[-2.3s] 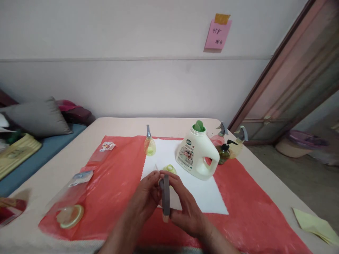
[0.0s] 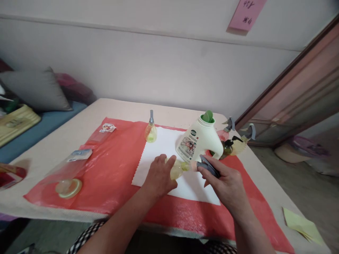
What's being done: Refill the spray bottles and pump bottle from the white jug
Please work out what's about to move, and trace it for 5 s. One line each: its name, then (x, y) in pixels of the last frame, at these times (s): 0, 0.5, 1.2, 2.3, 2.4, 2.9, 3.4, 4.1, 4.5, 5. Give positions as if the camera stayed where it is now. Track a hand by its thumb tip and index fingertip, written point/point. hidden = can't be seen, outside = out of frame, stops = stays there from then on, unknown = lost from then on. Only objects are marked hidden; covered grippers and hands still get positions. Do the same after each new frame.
clear yellow spray bottle body: (176, 169) (178, 175) (175, 172) (179, 179) (179, 180) (179, 171) (180, 173) (183, 168) (182, 171) (182, 171)
grey spray head with peach trigger: (208, 167) (206, 173) (198, 172) (198, 169) (198, 167) (194, 159) (199, 156) (197, 152) stops
left hand: (169, 180)/(176, 158) (171, 185)/(179, 161) (167, 181)/(174, 160) (177, 190)/(184, 162) (177, 192)/(184, 163) (177, 183)/(176, 156) (179, 184)/(178, 161) (179, 179)/(179, 157) (182, 181)/(178, 160) (183, 181)/(180, 157)
right hand: (199, 167)/(198, 157) (197, 174)/(195, 164) (189, 172)/(189, 162) (205, 168)/(193, 155) (199, 174)/(192, 156) (188, 160)/(192, 149) (189, 159)/(192, 151) (189, 156)/(196, 147) (191, 155)/(189, 150) (190, 158)/(191, 150)

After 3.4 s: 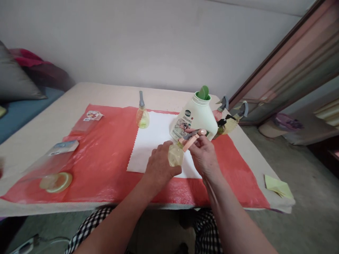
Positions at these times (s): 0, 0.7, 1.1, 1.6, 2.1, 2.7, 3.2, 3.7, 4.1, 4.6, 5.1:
clear yellow spray bottle body: (175, 155) (177, 151) (177, 153) (177, 154) (176, 153) (176, 149) (173, 151) (169, 150) (170, 147) (169, 149) (173, 150)
grey spray head with peach trigger: (194, 137) (192, 133) (189, 133) (190, 135) (190, 134) (212, 130) (202, 147) (188, 140) (186, 137) (185, 136) (201, 127)
left hand: (174, 166)/(172, 144) (174, 161)/(173, 140) (177, 163)/(172, 144) (178, 163)/(175, 140) (178, 162)/(174, 139) (178, 162)/(173, 138) (175, 164)/(172, 139) (171, 161)/(167, 139) (167, 155)/(166, 137) (169, 162)/(167, 139) (185, 155)/(160, 133)
right hand: (184, 141)/(187, 132) (183, 137)/(191, 127) (186, 136)/(183, 132) (185, 139)/(186, 131) (180, 138)/(186, 132) (204, 131)/(198, 128) (192, 148)/(187, 136) (179, 142)/(177, 137) (177, 140)/(176, 141) (175, 141)/(172, 136) (191, 129)/(184, 131)

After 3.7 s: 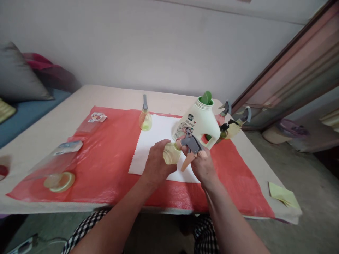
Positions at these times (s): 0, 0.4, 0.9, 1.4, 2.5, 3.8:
clear yellow spray bottle body: (171, 153) (173, 151) (172, 152) (175, 154) (194, 155) (186, 154)
grey spray head with peach trigger: (191, 145) (188, 141) (187, 140) (204, 132) hidden (231, 133)
left hand: (173, 164)/(170, 142) (169, 158)/(168, 140) (171, 166)/(170, 142) (187, 159)/(163, 136) (197, 164)/(183, 144) (193, 164)/(175, 144)
right hand: (182, 146)/(180, 141) (180, 144)/(179, 144) (178, 144)/(175, 140) (194, 134)/(187, 135) unknown

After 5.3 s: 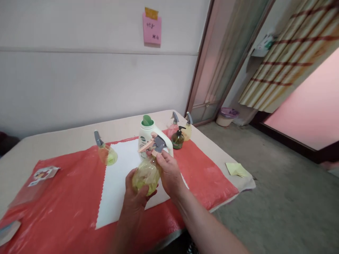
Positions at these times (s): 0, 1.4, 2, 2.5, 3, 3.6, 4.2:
clear yellow spray bottle body: (146, 176) hidden (191, 147) stops
grey spray head with peach trigger: (157, 145) hidden (196, 134) stops
clear yellow spray bottle body: (108, 155) (108, 155) (108, 155) (108, 155) (110, 167) (139, 185) (140, 179)
grey spray head with pale green trigger: (99, 139) (99, 139) (99, 139) (98, 140) (81, 154) (131, 162) (137, 155)
left hand: (148, 179)/(137, 171) (146, 179)/(144, 178) (126, 174)/(127, 175) (113, 152)/(95, 151) (110, 161)/(99, 160) (139, 193)/(137, 172) (139, 183)/(127, 170)

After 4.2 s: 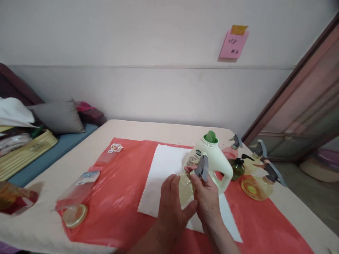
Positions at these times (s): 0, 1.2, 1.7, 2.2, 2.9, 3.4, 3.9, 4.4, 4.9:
white jug with green spout: (209, 160) (209, 160) (209, 160) (209, 160) (206, 161) (211, 164) (231, 179) (233, 187) (239, 188)
clear yellow spray bottle body: (186, 190) (181, 188) (160, 178) (129, 158) (174, 185) (164, 177) (164, 176) (161, 179) (161, 179)
grey spray head with pale green trigger: (201, 168) (191, 165) (231, 158) (161, 169) stops
left hand: (191, 196)/(179, 176) (185, 197)/(178, 176) (160, 185)/(157, 170) (133, 159)/(122, 151) (174, 192)/(172, 174) (166, 185)/(165, 170) (164, 173)/(155, 163) (188, 172)/(187, 172) (181, 169)/(186, 170)
right hand: (192, 173)/(192, 167) (185, 177)/(187, 167) (218, 166)/(222, 159) (168, 173)/(161, 170) (210, 172)/(213, 170) (217, 164)/(217, 162) (208, 181)/(221, 172) (216, 189)/(215, 166) (219, 189)/(211, 167)

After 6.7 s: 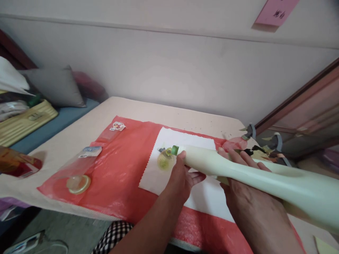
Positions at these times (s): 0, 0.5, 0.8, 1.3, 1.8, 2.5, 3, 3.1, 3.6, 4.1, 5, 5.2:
right hand: (227, 174)/(221, 150) (228, 175)/(219, 150) (228, 175)/(220, 150) (229, 176)/(220, 150) (216, 175)/(221, 148) stops

